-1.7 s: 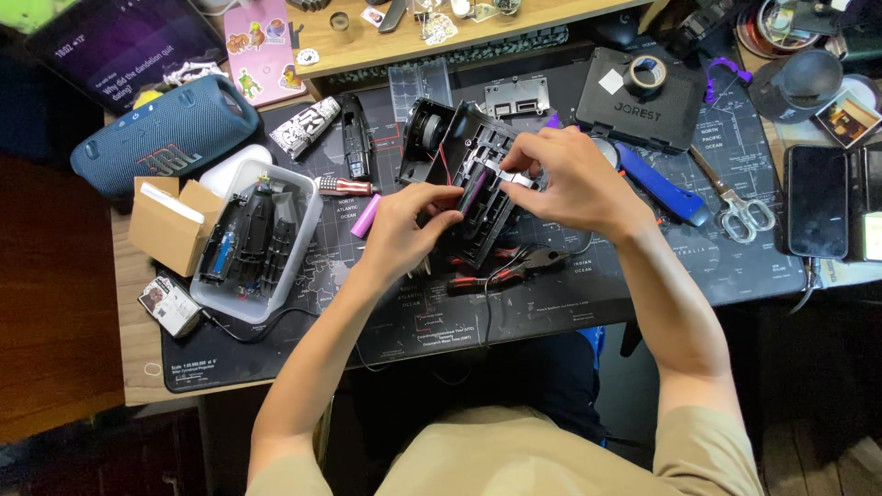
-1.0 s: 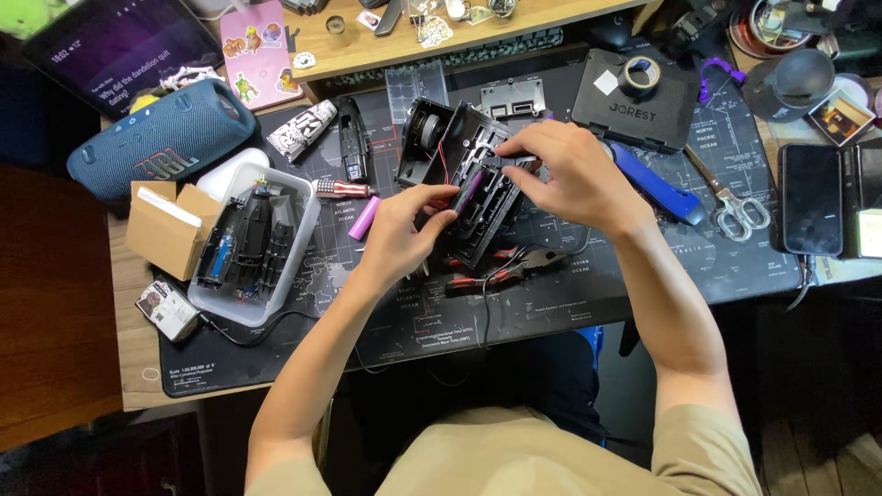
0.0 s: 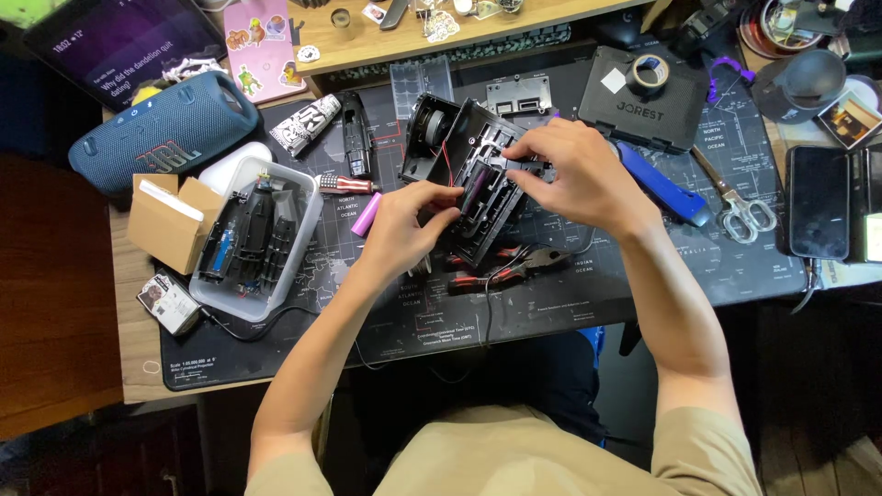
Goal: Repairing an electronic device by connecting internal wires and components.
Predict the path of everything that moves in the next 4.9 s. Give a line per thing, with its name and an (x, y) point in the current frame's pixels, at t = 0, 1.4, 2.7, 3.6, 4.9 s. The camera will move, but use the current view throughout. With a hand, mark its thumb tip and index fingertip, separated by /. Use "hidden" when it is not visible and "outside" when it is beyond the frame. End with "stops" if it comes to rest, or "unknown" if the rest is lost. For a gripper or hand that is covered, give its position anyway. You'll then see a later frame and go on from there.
purple cylindrical battery with wires: (474, 190) (456, 188) (451, 180) (455, 171) (407, 160)
left hand: (457, 211)/(463, 193) (448, 192)/(451, 175) (449, 185)/(444, 168) (448, 173)/(433, 159) (387, 150)/(396, 135)
right hand: (511, 174)/(508, 158) (473, 177)/(457, 170) (453, 179)/(454, 163) (453, 178)/(460, 157) (625, 91)/(665, 36)

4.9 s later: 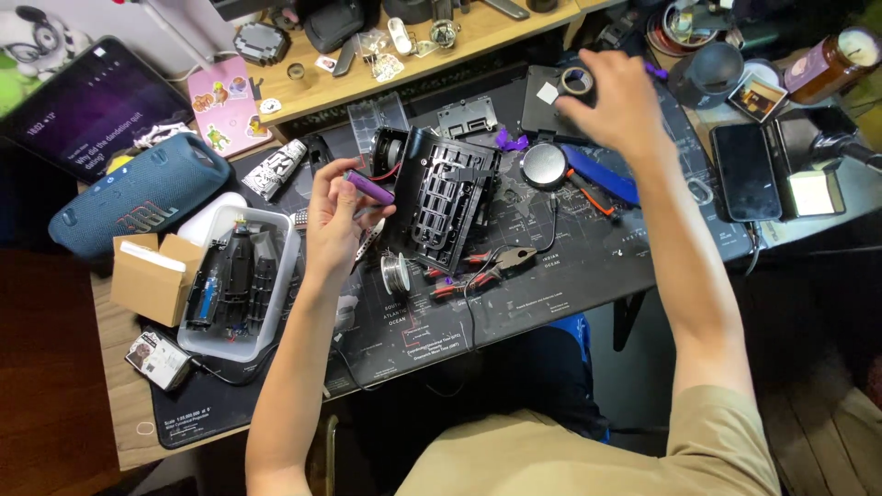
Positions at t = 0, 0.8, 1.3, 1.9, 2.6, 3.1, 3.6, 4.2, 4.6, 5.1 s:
purple cylindrical battery with wires: (369, 187) (380, 190) (385, 195) (377, 193) (384, 202) (380, 195) (372, 190) (386, 198) (391, 197) (399, 197)
black electrical tape roll: (577, 83) (409, 177) (412, 201) (401, 193) (421, 204) (411, 201) (399, 191) (431, 169) (433, 178) (430, 189)
left hand: (349, 181)/(357, 167) (383, 198)/(372, 162) (405, 214)/(404, 191) (419, 213)/(409, 200) (423, 221)/(419, 217) (412, 221)/(411, 213) (405, 214)/(405, 207) (391, 204)/(381, 161) (418, 209)/(393, 170) (420, 204)/(402, 181)
right hand: (555, 102)/(579, 52) (421, 196)/(398, 153) (423, 212)/(390, 178) (410, 200)/(403, 179) (456, 133)/(463, 144) (471, 109)/(452, 117) (416, 200)/(435, 194) (441, 163)/(441, 158) (437, 189)/(430, 178) (439, 180)/(451, 197)

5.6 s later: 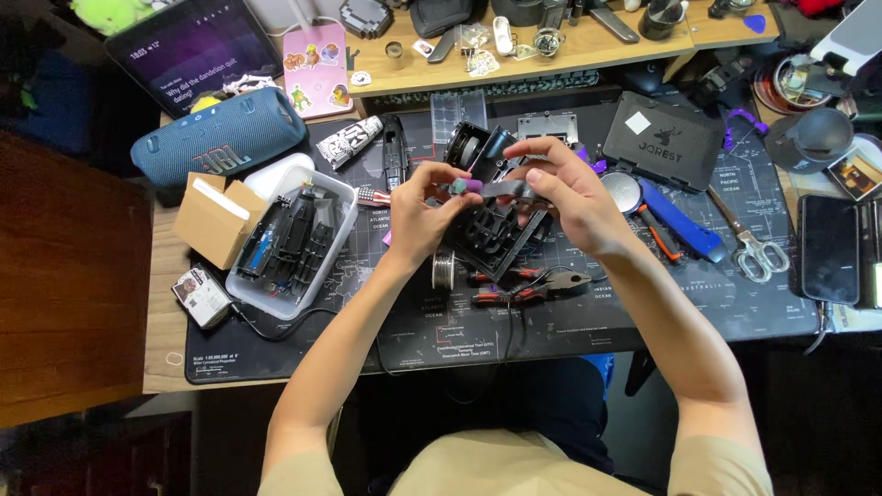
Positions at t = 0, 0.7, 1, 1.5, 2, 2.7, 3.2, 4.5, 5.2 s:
black electrical tape roll: (513, 190) (497, 180) (494, 178) (497, 179) (502, 174) (508, 172) (510, 167) hidden hidden
left hand: (484, 196)/(462, 177) (475, 191)/(460, 173) (477, 189)/(462, 174) (477, 193)/(462, 176) (486, 198)/(471, 173) (471, 188)/(475, 169) (471, 187)/(475, 168) (465, 182)/(469, 178) (473, 191)/(458, 157)
right hand: (528, 174)/(508, 150) (466, 180)/(450, 155) (455, 181)/(446, 157) (455, 188)/(443, 167) (465, 180)/(453, 161) (468, 183)/(459, 166) (474, 177)/(462, 157) (477, 179)/(474, 171) (474, 182)/(472, 183)

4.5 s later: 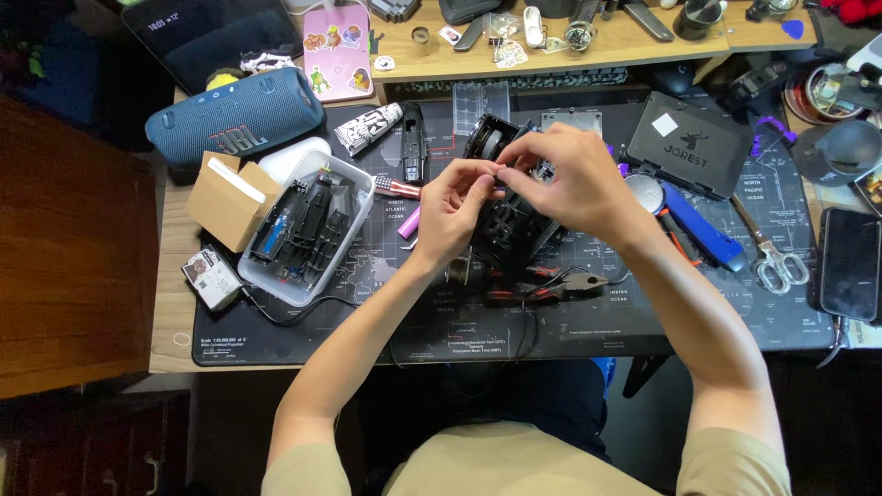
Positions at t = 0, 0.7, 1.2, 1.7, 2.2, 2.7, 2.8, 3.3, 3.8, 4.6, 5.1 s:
left hand: (490, 175)/(495, 171) (496, 185)/(484, 149) (504, 189)/(491, 161) (505, 188)/(496, 170) (504, 187)/(505, 180) (504, 186)/(507, 184) (504, 186)/(506, 183) (504, 186)/(500, 178) (506, 184)/(503, 170) (502, 189)/(488, 164) (504, 189)/(489, 158)
right hand: (504, 173)/(502, 164) (501, 175)/(498, 176) (508, 176)/(509, 177) (508, 173)/(513, 176) (509, 179)/(515, 180) (509, 178)/(516, 178) (509, 176)/(517, 176) (508, 175)/(510, 176) stops

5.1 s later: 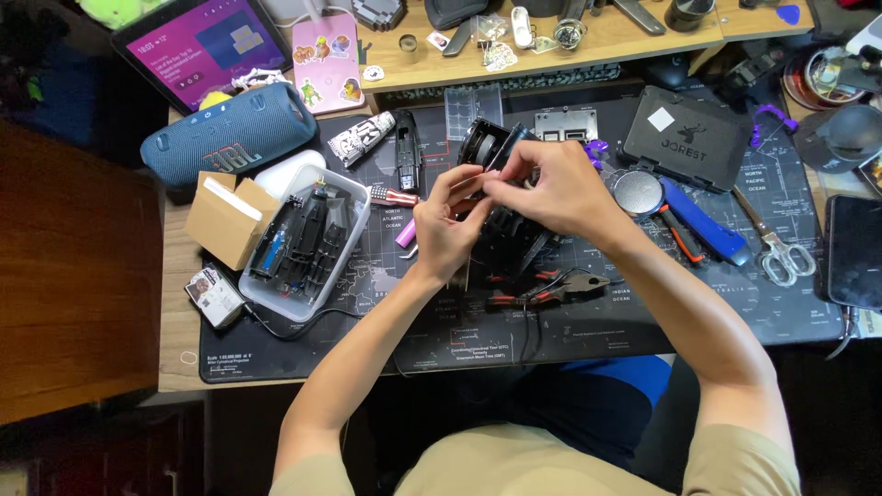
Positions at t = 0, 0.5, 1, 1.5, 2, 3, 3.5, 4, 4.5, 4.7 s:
purple cylindrical battery with wires: (489, 179) (490, 180) (497, 186) (497, 185) (494, 185) (466, 179) (465, 175) stops
left hand: (499, 196)/(483, 166) (496, 198)/(481, 167) (497, 195)/(483, 164) (494, 197)/(493, 172) (491, 193)/(492, 168) (461, 173)/(456, 151) (462, 173)/(455, 152) (457, 171)/(451, 146) (455, 172)/(447, 154) (456, 172)/(448, 156)
right hand: (488, 188)/(501, 182) (490, 179)/(505, 186) (492, 197)/(506, 182) (508, 193)/(503, 183) (505, 188)/(504, 184) (492, 176)/(490, 168) (483, 210)/(485, 170) (499, 192)/(495, 171) (503, 193)/(495, 169) (503, 200)/(492, 173)

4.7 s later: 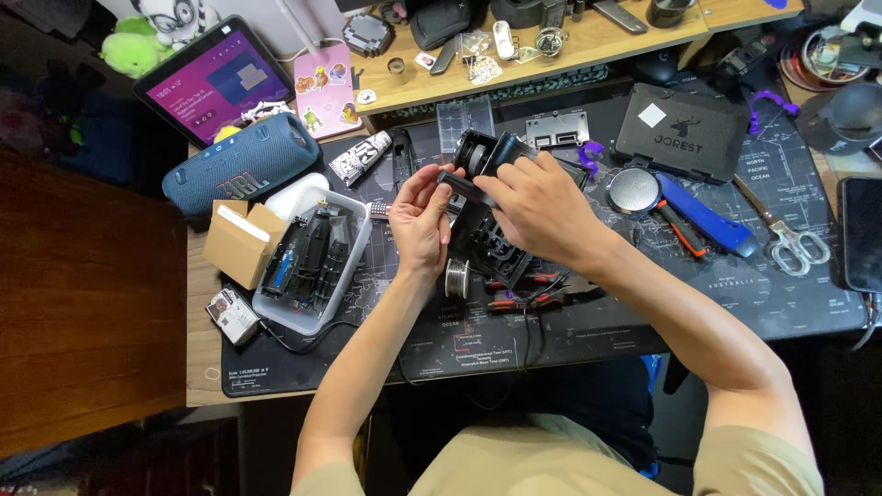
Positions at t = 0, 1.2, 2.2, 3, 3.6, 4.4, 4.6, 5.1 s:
purple cylindrical battery with wires: (449, 186) (430, 176) (434, 174) (440, 176) (447, 183) (456, 184) (463, 190) (466, 190)
black electrical tape roll: (478, 192) (477, 193) hidden hidden (471, 191) (491, 194) (493, 193) (502, 185)
left hand: (445, 183)/(437, 168) (423, 178)/(418, 165) (431, 179)/(425, 170) (423, 176)/(430, 177) (440, 175)/(437, 179) (455, 185)/(457, 159) (464, 196)/(469, 174) (464, 199)/(469, 181)
right hand: (492, 207)/(480, 182) (472, 204)/(460, 175) (468, 197)/(446, 177) (478, 193)/(449, 179) (475, 202)/(459, 179) (473, 198)/(468, 183) (473, 200)/(467, 180) (484, 191)/(484, 180)

